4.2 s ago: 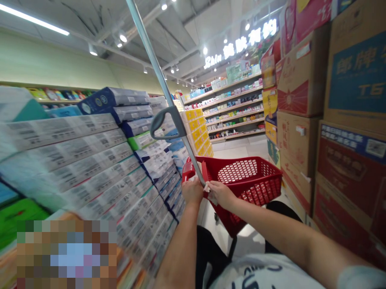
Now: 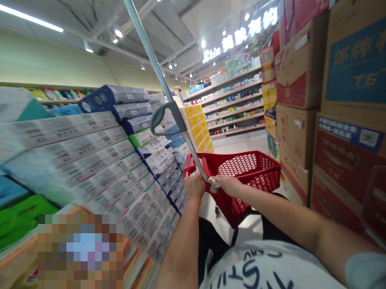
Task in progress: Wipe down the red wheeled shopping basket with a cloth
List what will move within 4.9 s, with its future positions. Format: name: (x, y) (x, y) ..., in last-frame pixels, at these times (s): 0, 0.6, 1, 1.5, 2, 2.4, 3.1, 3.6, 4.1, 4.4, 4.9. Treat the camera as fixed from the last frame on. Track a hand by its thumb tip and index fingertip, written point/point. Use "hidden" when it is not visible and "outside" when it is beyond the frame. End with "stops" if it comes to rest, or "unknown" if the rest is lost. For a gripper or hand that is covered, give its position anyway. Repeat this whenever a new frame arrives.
small crumpled whitish cloth: (214, 185) (215, 184) (214, 184) (214, 183) (221, 181) (220, 184) (227, 180) (225, 182) (222, 182) (227, 181) (226, 183)
left hand: (200, 176)/(200, 178) (201, 176)/(200, 177) (201, 175)/(201, 177) (201, 176)/(200, 176) (201, 175)/(200, 177) (201, 176)/(200, 176) (197, 173)/(191, 166) (213, 180)/(212, 182) (215, 179)/(211, 181) (216, 179)/(212, 181) (219, 179)/(213, 180)
right hand: (216, 188)/(210, 181) (221, 186)/(213, 177) (221, 186)/(212, 177) (223, 187)/(215, 177) (228, 185)/(220, 175) (226, 187)/(217, 176) (236, 185)/(227, 176) (233, 185)/(224, 177) (228, 185)/(221, 177) (233, 183)/(226, 176) (230, 184)/(223, 176)

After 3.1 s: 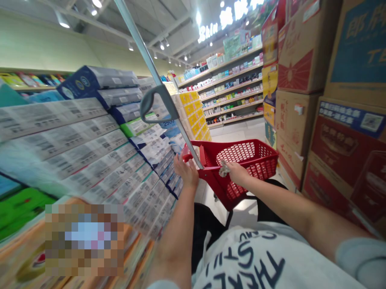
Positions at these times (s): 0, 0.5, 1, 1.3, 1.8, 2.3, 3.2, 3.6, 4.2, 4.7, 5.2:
left hand: (193, 162)/(186, 156) (210, 169)/(209, 171) (212, 168)/(208, 170) (212, 168)/(209, 170) (215, 168)/(210, 170) (215, 170)/(212, 169) (215, 171)/(212, 169) (214, 171)/(212, 170) (215, 171)/(211, 170) (215, 168)/(211, 170) (215, 168)/(211, 171)
right hand: (232, 173)/(224, 165) (229, 174)/(221, 166) stops

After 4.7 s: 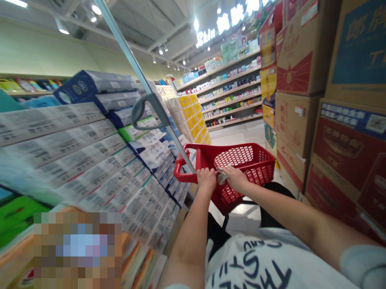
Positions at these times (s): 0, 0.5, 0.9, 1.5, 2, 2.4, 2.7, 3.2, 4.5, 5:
small crumpled whitish cloth: (221, 177) (220, 176) (220, 176) (221, 175) (222, 174) (222, 175) (223, 178) (223, 179) (225, 187) (226, 189)
right hand: (227, 177)/(219, 169) (228, 177)/(220, 169) (227, 179)/(220, 170) (228, 178)/(222, 169) (229, 181)/(220, 174) (226, 185)/(217, 181) (225, 184)/(218, 180) (225, 185)/(218, 183) (229, 192)/(227, 191) (229, 194)/(226, 192)

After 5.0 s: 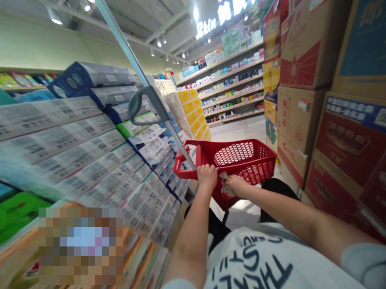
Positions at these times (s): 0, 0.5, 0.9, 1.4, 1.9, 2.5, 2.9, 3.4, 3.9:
small crumpled whitish cloth: (226, 185) (226, 189) (226, 184) (227, 182) (228, 181) (231, 180) (232, 179) (226, 174) (227, 170)
right hand: (229, 189)/(227, 188) (232, 192)/(228, 191) (230, 188)/(227, 187) (230, 185)/(228, 185) (231, 183)/(229, 183) (234, 181)/(231, 180) (236, 180)/(232, 180) (229, 175)/(223, 174) (232, 171)/(223, 167)

